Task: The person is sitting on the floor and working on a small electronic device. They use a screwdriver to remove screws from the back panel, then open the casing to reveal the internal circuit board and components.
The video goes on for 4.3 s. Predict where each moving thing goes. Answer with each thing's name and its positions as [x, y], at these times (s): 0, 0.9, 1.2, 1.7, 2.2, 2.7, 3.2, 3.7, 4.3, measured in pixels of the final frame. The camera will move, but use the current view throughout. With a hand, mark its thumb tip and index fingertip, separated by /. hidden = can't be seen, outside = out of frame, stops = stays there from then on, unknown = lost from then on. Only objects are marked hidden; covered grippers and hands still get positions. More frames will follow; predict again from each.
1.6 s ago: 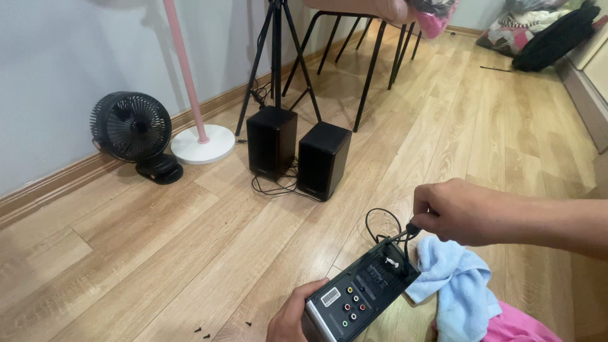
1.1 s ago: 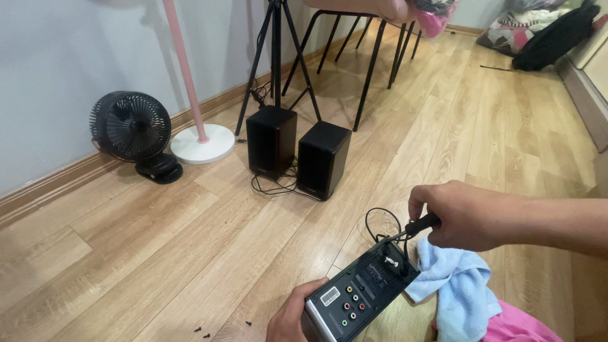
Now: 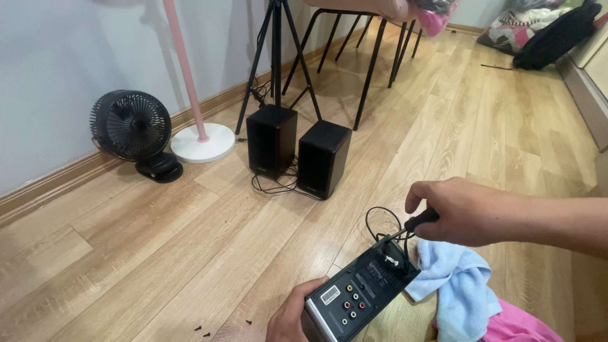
left hand: [356, 338]/[327, 277] [355, 336]/[327, 277] [356, 333]/[327, 277] [354, 333]/[327, 277] [352, 335]/[326, 277] [345, 339]/[328, 279] outside/[326, 277] [348, 337]/[326, 278] [344, 340]/[326, 278]
right hand: [418, 230]/[413, 213] [412, 216]/[425, 219] [419, 216]/[420, 221] [421, 210]/[422, 214] [416, 203]/[423, 209] [413, 202]/[414, 211] [412, 199]/[421, 207] [416, 207]/[423, 212] [415, 212]/[417, 215]

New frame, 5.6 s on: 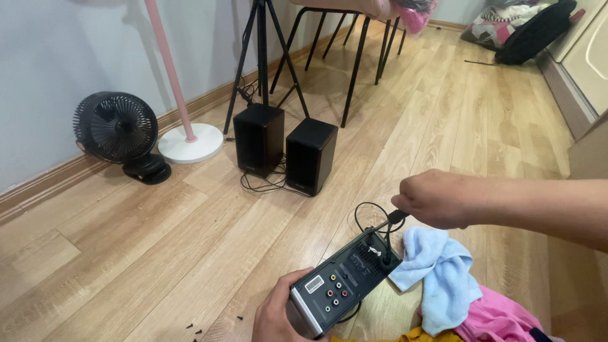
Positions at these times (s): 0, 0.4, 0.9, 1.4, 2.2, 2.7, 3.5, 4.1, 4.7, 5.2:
right hand: [393, 196]/[424, 213] [395, 207]/[399, 209] [397, 202]/[399, 204] [419, 217]/[396, 206] [385, 204]/[408, 210] [388, 202]/[402, 208] [401, 201]/[401, 207] [401, 202]/[400, 206] [414, 216]/[398, 208] [386, 202]/[403, 208]

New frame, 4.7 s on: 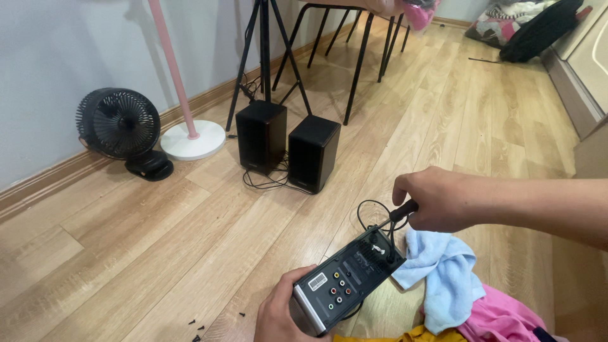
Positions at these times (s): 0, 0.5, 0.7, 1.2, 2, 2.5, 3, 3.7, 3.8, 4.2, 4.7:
right hand: [418, 214]/[401, 206] [389, 200]/[407, 206] [401, 202]/[403, 206] [397, 198]/[404, 208] [402, 196]/[401, 203] [403, 201]/[404, 205] [395, 193]/[413, 205] [401, 193]/[401, 202] [402, 196]/[398, 199] [387, 193]/[401, 201] [399, 201]/[397, 196]

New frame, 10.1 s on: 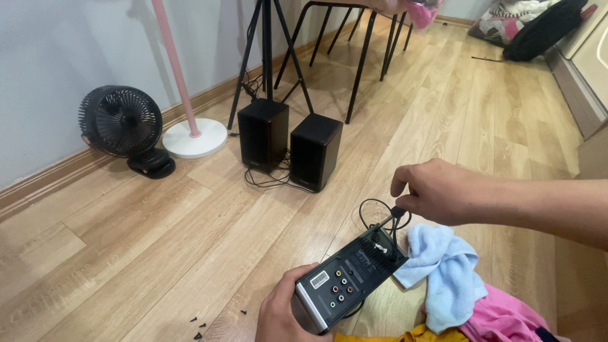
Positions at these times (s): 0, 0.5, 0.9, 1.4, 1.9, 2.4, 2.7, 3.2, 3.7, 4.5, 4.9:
black electronic device with audio jacks: [348, 277] [348, 277] [348, 276] [347, 277] [347, 277] [348, 276] [348, 277] [348, 277] [347, 276] [348, 266] [334, 257]
black-handled screwdriver: [398, 211] [400, 212] [396, 211] [398, 211] [402, 211] [397, 209] [397, 207] [397, 205] [397, 205] [370, 204] [359, 191]
left hand: [335, 324]/[318, 265] [333, 323]/[317, 266] [336, 324]/[318, 265] [333, 323]/[318, 265] [335, 326]/[317, 265] [333, 325]/[318, 265] [335, 322]/[319, 266] [335, 324]/[320, 264] [333, 322]/[316, 265] [353, 281]/[327, 234] [361, 209]/[349, 197]
right hand: [402, 200]/[400, 195] [400, 193]/[418, 206] [403, 200]/[404, 207] [409, 199]/[409, 205] [404, 194]/[424, 204] [405, 202]/[406, 204] [403, 204]/[407, 200] [406, 184]/[405, 193] [412, 191]/[405, 194] [399, 193]/[374, 205] [366, 188]/[359, 182]

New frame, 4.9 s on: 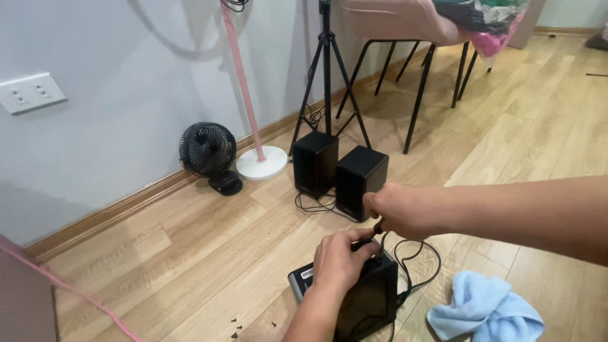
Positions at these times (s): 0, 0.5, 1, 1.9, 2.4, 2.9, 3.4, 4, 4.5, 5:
black electronic device with audio jacks: [350, 288] [351, 292] [357, 305] stops
left hand: [377, 245]/[370, 231] [384, 236]/[378, 239] [390, 238]/[385, 247] [388, 242]/[382, 239] [388, 244]/[382, 235] [390, 247]/[387, 238] [393, 249]/[388, 242] stops
right hand: [386, 224]/[380, 218] [384, 219]/[378, 210] [375, 205]/[375, 209] [374, 198]/[372, 193] [371, 202]/[374, 196] [380, 202]/[376, 195] [379, 207]/[374, 199] [381, 208]/[372, 200] [378, 212]/[374, 204] [381, 207]/[378, 201]

